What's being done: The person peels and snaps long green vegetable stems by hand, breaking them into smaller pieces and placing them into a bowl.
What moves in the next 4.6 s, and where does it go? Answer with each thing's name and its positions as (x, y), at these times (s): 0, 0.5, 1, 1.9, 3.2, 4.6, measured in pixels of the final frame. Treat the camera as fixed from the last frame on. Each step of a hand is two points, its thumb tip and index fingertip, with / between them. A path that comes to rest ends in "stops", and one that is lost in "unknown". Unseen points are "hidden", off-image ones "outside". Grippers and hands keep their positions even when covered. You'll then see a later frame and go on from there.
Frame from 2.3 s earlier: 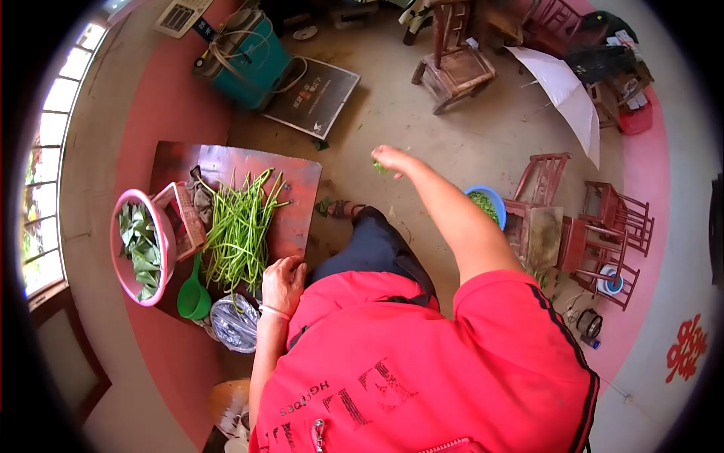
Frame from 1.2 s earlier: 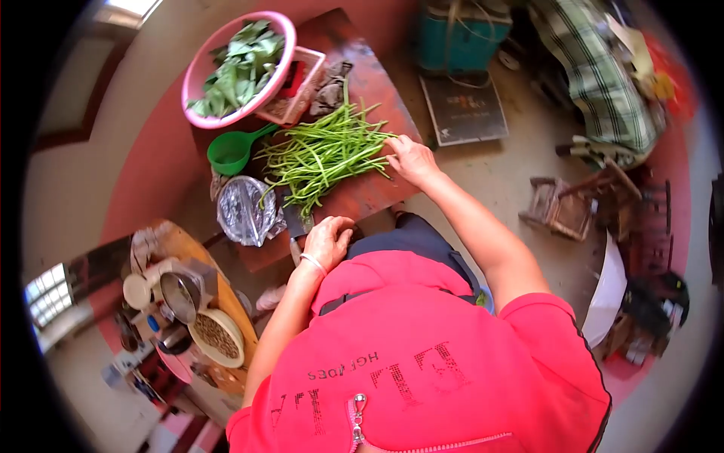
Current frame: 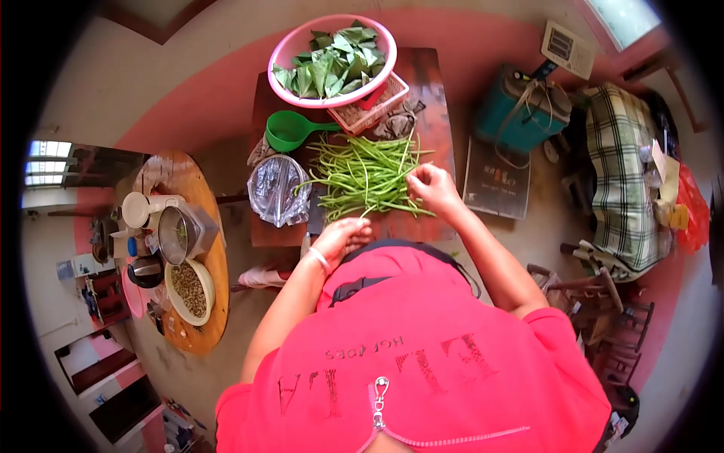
long green vegetable stem: (394, 179) (397, 152) (406, 182) (337, 192) (352, 237) (367, 221)
left hand: (362, 221)/(368, 224) (366, 221)/(375, 223) (370, 205)/(388, 209) (357, 204)/(361, 205) (343, 267)/(346, 267) (360, 216)/(364, 210)
right hand: (408, 179)/(410, 182) (403, 165)/(406, 165) (407, 184)/(410, 179) (385, 217)/(382, 210) (465, 154)/(457, 159) (392, 236)/(392, 232)

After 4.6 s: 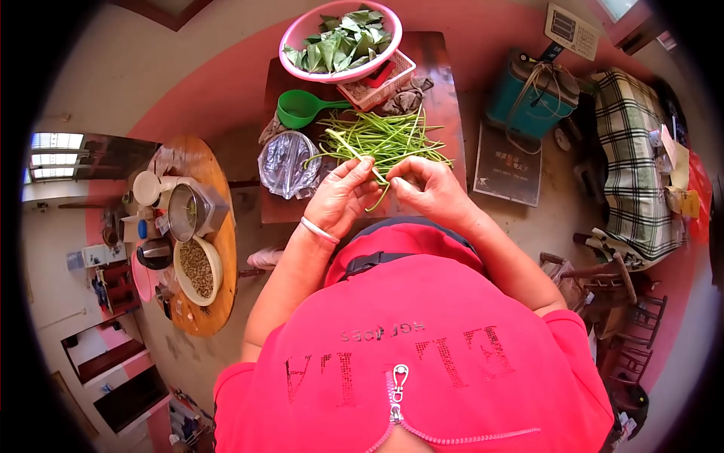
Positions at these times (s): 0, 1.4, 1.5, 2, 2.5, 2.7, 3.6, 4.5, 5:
long green vegetable stem: (371, 170) (358, 156) (353, 149) (327, 148) (301, 147) (299, 153) (304, 151) (301, 163) (292, 165)
left hand: (363, 165)/(368, 161) (359, 162)/(361, 157) (357, 155)/(360, 151) (323, 151)/(327, 143) (285, 140)/(292, 137) (259, 142)/(264, 141) (255, 125)/(259, 125) (241, 119)/(246, 120) (253, 121)/(261, 119)
right hand: (396, 184)/(396, 181) (360, 154)/(361, 157) (356, 150)/(365, 150) (344, 159)/(351, 157) (327, 165)/(327, 170) (396, 170)/(396, 176) (434, 218)/(441, 226) (337, 152)/(354, 179) (330, 184)/(356, 175)

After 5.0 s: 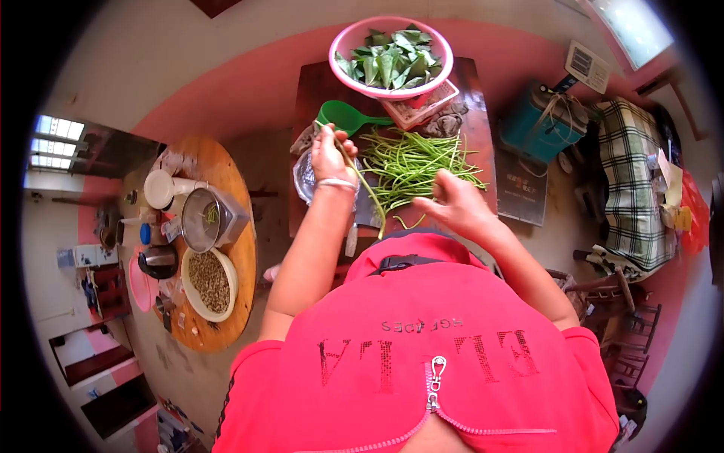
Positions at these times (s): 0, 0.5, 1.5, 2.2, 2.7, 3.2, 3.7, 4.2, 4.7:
long green vegetable stem: (362, 179) (377, 170) (394, 176) (394, 176) (417, 194) (402, 181) (369, 165) (402, 185) (405, 191)
left hand: (322, 126)/(330, 126) (339, 137)/(350, 135) (364, 177)/(367, 171) (342, 156)/(347, 156) (405, 173)/(405, 168) (379, 167)/(382, 162) (313, 154)/(317, 151) (368, 159)/(374, 152) (370, 172)/(375, 165)
right hand: (420, 203)/(443, 196) (396, 192)/(407, 184) (417, 194)/(425, 191) (413, 197)/(424, 191) (409, 161)/(409, 156) (445, 139)/(433, 148) (533, 182)/(533, 191) (417, 211)/(411, 221) (435, 209)/(443, 208)

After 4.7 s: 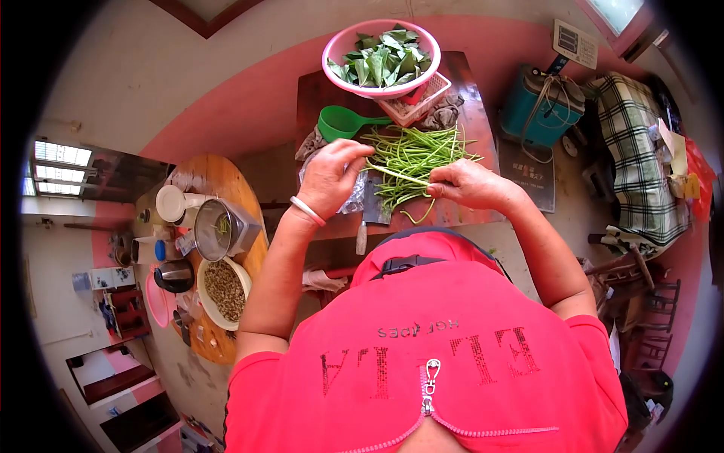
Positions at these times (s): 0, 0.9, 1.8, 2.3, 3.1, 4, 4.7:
long green vegetable stem: (400, 176) (405, 176) (413, 174) (399, 183) (410, 185) (410, 185) (420, 197)
left hand: (364, 160)/(369, 153) (332, 144)/(336, 140) (409, 170)/(404, 165) (379, 164)/(379, 160) (382, 168)/(379, 162) (397, 169)/(408, 168) (404, 175)/(415, 177)
right hand: (432, 191)/(441, 190) (421, 196)/(430, 198) (411, 150)/(415, 153) (486, 134)/(479, 140) (431, 194)/(444, 209) (422, 193)/(425, 210) (440, 151)/(437, 160)

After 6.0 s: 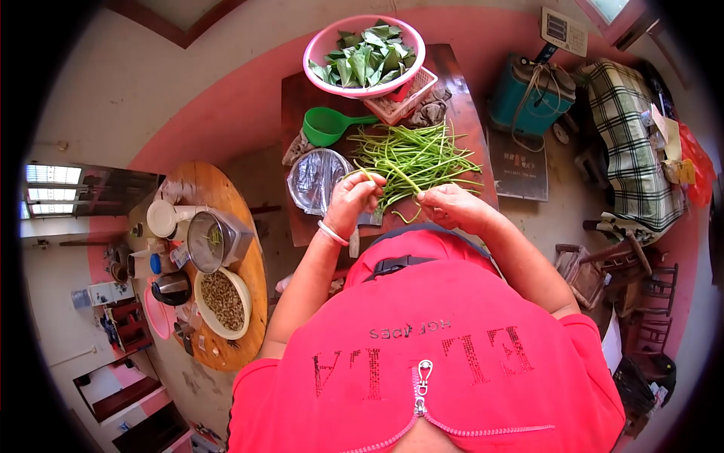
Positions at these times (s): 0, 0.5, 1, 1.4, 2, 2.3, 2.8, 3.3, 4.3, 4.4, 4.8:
long green vegetable stem: (405, 179) (399, 191) (401, 203) (400, 182) (397, 197) (397, 201) (386, 196) (402, 195) (388, 208) (379, 206) (281, 260)
left hand: (372, 183)/(380, 181) (394, 181)/(392, 178) (389, 201)/(382, 204) (376, 189)/(386, 186) (400, 194)/(406, 198) (399, 200)/(404, 204) (387, 191)/(392, 191) (403, 196)/(405, 190) (399, 218)/(402, 220) (386, 212)/(393, 211) (270, 252)/(273, 251)
right hand: (420, 196)/(439, 210) (409, 203)/(427, 218) (416, 203)/(427, 221) (415, 189)/(429, 211) (409, 186)/(408, 185) (413, 185)/(410, 184) (428, 185)/(429, 191) (411, 208)/(417, 214) (431, 186)/(437, 207) (433, 189)/(435, 206) (455, 208)/(457, 218)

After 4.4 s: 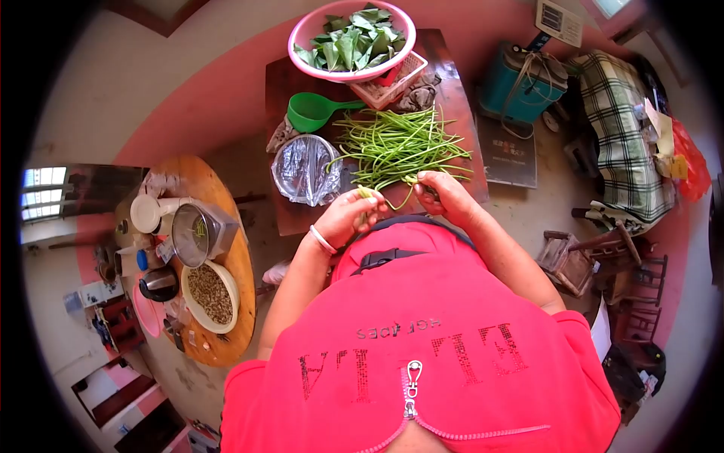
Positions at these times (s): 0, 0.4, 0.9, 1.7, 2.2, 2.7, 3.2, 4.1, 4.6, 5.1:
long green vegetable stem: (366, 194) (267, 252) (206, 266) hidden hidden hidden hidden hidden hidden hidden
long green vegetable stem: hidden hidden hidden hidden (449, 158) (449, 120) (425, 97) (369, 134) (333, 135) (382, 143)
left hand: (374, 200)/(381, 199) (256, 244)/(258, 242) (196, 267)/(198, 259) (326, 231)/(328, 231) (358, 243)/(356, 241) (399, 200)/(399, 199) (441, 133)/(446, 135) (369, 143)/(375, 140) (371, 139)/(376, 137) (385, 160)/(393, 158)
right hand: (424, 176)/(426, 194) (445, 195)/(447, 205) (461, 220)/(466, 224) (507, 229)/(496, 232) (466, 147)/(466, 156) (468, 127)/(467, 132) (473, 143)/(471, 133) (388, 143)/(387, 137) (390, 145)/(392, 141) (424, 107)/(423, 113)

